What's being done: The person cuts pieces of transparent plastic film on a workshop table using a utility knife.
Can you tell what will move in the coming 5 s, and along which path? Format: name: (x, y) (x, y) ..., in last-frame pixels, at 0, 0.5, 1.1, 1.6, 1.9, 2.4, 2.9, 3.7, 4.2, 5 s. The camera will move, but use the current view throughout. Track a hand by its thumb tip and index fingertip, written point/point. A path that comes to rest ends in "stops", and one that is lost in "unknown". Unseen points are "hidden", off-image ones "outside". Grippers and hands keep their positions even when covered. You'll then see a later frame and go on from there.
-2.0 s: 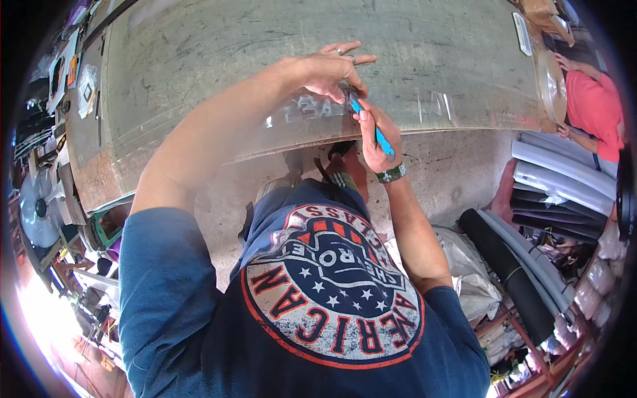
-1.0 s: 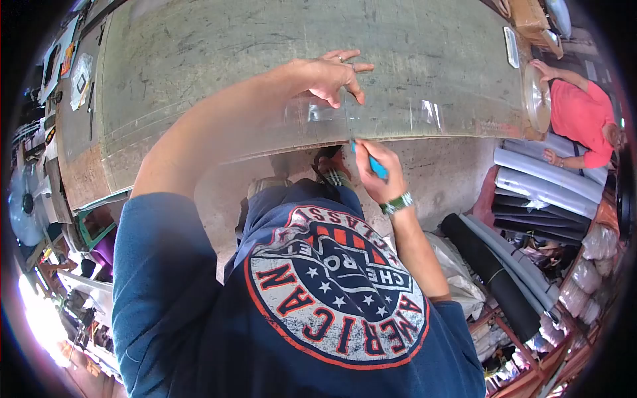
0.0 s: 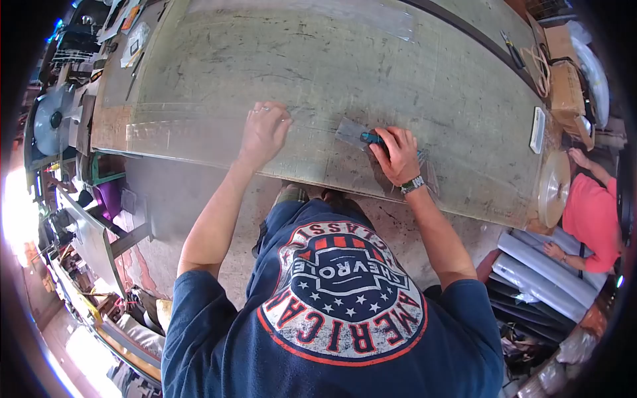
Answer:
blue utility knife: (380, 140) (393, 149) (393, 149) (393, 149) (393, 149) (384, 139) (437, 111) (446, 107) stops
clear plastic film strip: (234, 129) (256, 93) (280, 2) (299, 6) outside stops
clear plastic film strip: (428, 174) (419, 132) (419, 132) (419, 132) (419, 132) (419, 132) (432, 174) (118, 142) (93, 136) (130, 149)
left hand: (287, 121)/(284, 115) (315, 76)/(312, 69) (190, 15)/(188, 16) outside (184, 0)/(176, 1) (343, 134)/(347, 112) (329, 124)/(327, 124) (102, 124)/(100, 123) (109, 129)/(106, 128) (133, 131)/(123, 129)
right hand: (374, 145)/(379, 130) (320, 75)/(321, 78) (421, 18)/(422, 22) (419, 26)/(424, 30) (449, 58)/(453, 59) (394, 149)/(399, 135) (445, 120)/(448, 118) (240, 166)/(240, 154) (236, 130)/(231, 117) (302, 144)/(302, 147)

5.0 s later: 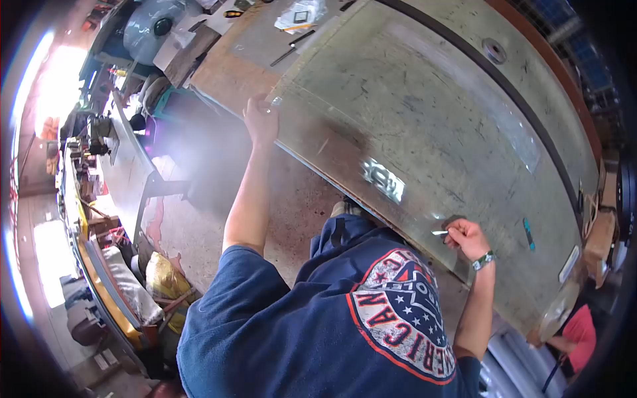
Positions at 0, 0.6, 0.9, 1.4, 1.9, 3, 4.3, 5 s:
clear plastic film strip: (358, 167) (346, 151) (350, 159) (383, 181) (384, 185) (368, 170) (403, 204) (419, 211)
left hand: (275, 107)/(263, 97) (268, 102)/(264, 100) (262, 102)/(258, 99) (266, 100)/(262, 97) (260, 98)/(257, 96) (257, 100)/(256, 96) (453, 239)/(465, 244) (453, 239)/(465, 242)
right hand: (449, 228)/(446, 230) (444, 220)/(442, 223) (444, 218)/(445, 227) (460, 238)/(459, 242) (462, 246)/(463, 250) (462, 242)/(466, 247) (469, 254)/(471, 254) (527, 239)/(533, 234)

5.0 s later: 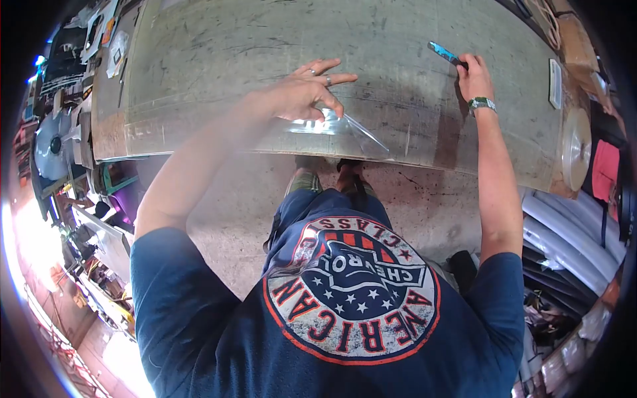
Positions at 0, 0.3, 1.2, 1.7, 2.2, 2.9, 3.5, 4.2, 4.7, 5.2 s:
blue utility knife: (449, 56) (430, 72) (349, 148) (347, 146) (363, 179) (385, 75) (379, 73) (394, 73) stops
clear plastic film strip: (234, 124) (228, 125) (226, 129) (225, 132) (226, 130) (223, 110) (214, 104) (239, 38) outside outside
clear plastic film strip: hidden hidden hidden hidden hidden (442, 118) (419, 102) hidden hidden (419, 88)
left hand: (317, 120)/(336, 114) (317, 120)/(336, 114) (315, 119)/(337, 115) (313, 119)/(337, 114) (312, 114)/(335, 113) (273, 89)/(257, 70) (262, 71)/(254, 68) (182, 63)/(183, 61) outside/(164, 1) (181, 16)/(177, 12)
right hand: (459, 65)/(462, 55) (458, 70)/(460, 71) (334, 133)/(335, 124) (329, 126)/(332, 122) (340, 169)/(344, 155) (371, 84)/(391, 58) (376, 61)/(385, 43) outside outside (437, 38)/(447, 39)

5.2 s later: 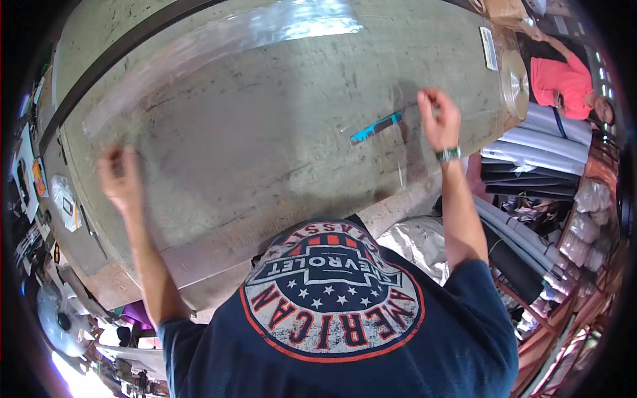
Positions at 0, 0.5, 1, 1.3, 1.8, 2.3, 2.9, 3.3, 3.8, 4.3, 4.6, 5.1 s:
blue utility knife: (376, 127) (384, 119) (387, 88) stops
clear plastic film strip: (413, 149) (405, 161) (417, 184) (448, 213) (368, 295) (243, 267) (245, 263) (306, 217) (340, 215) (216, 279) (204, 277) (210, 260)
left hand: (130, 147)/(121, 144) (395, 152)/(401, 129) (437, 152)/(436, 137) (441, 218)/(431, 212) (271, 317)/(252, 317) (188, 291)/(182, 287) (172, 281)/(163, 274) (168, 274)/(162, 279) (153, 322)/(117, 318) (122, 303)/(112, 301) (133, 292)/(128, 293) (141, 281)/(136, 283)
right hand: (418, 98)/(422, 91) (406, 168)/(413, 160) (424, 200)/(426, 190) (454, 215)/(447, 195) (459, 234)/(457, 220) (354, 197)/(358, 194) (338, 211)/(341, 206) (410, 189)/(409, 179) (428, 181)/(424, 176) (339, 238)/(340, 228) (338, 213)/(342, 212) (360, 195)/(366, 195)

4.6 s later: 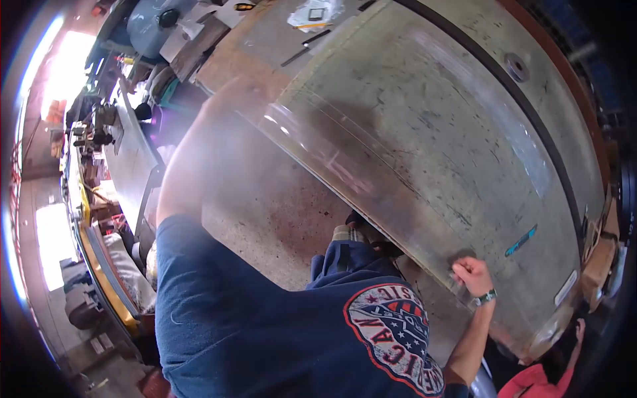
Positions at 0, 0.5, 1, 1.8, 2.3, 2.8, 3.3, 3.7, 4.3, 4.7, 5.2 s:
blue utility knife: (521, 241) (521, 241) (521, 241) (521, 241) (521, 241) (521, 241) (521, 241) (518, 254) (513, 298) (454, 309) (454, 288)
clear plastic film strip: (353, 181) (368, 184) (368, 186) (382, 210) (384, 207) (390, 206) (394, 211) (389, 209) (382, 199) (388, 208) (378, 200)
left hand: (261, 103)/(257, 96) (275, 111)/(268, 106) (277, 112)/(269, 107) (269, 105)/(265, 102) (264, 101)/(261, 98) (458, 267)/(473, 269) (455, 263)/(468, 269) (455, 260)/(468, 268) stops
right hand: (454, 267)/(454, 270) (462, 276)/(462, 280) (460, 280)/(462, 285) (469, 283)/(470, 289) (469, 281)/(475, 288) (469, 282)/(475, 284) (501, 272)/(506, 267) (519, 263)/(521, 257) (522, 290)/(511, 286) (466, 303)/(463, 297) (463, 282)/(463, 277)

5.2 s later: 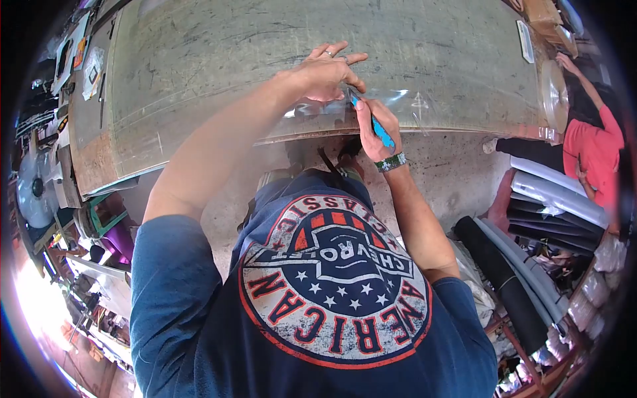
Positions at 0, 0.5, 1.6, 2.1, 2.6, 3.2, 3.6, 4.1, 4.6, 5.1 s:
blue utility knife: (372, 121) (368, 124) (389, 69) (404, 76) stops
clear plastic film strip: (234, 126) (241, 125) (216, 115) (244, 101) (274, 43) (273, 14) (261, 10) (261, 10) (208, 19) (263, 15)
left hand: (334, 94)/(361, 88) (332, 93)/(360, 88) (290, 70)/(284, 63) (313, 35)/(303, 31) (153, 31)/(151, 34) (145, 2)/(137, 5) (118, 13)/(124, 12) (136, 30)/(121, 37) unknown
right hand: (361, 104)/(360, 101) (355, 108)/(357, 107) (386, 70)/(395, 49) (321, 21)/(320, 27) outside outside outside outside outside outside

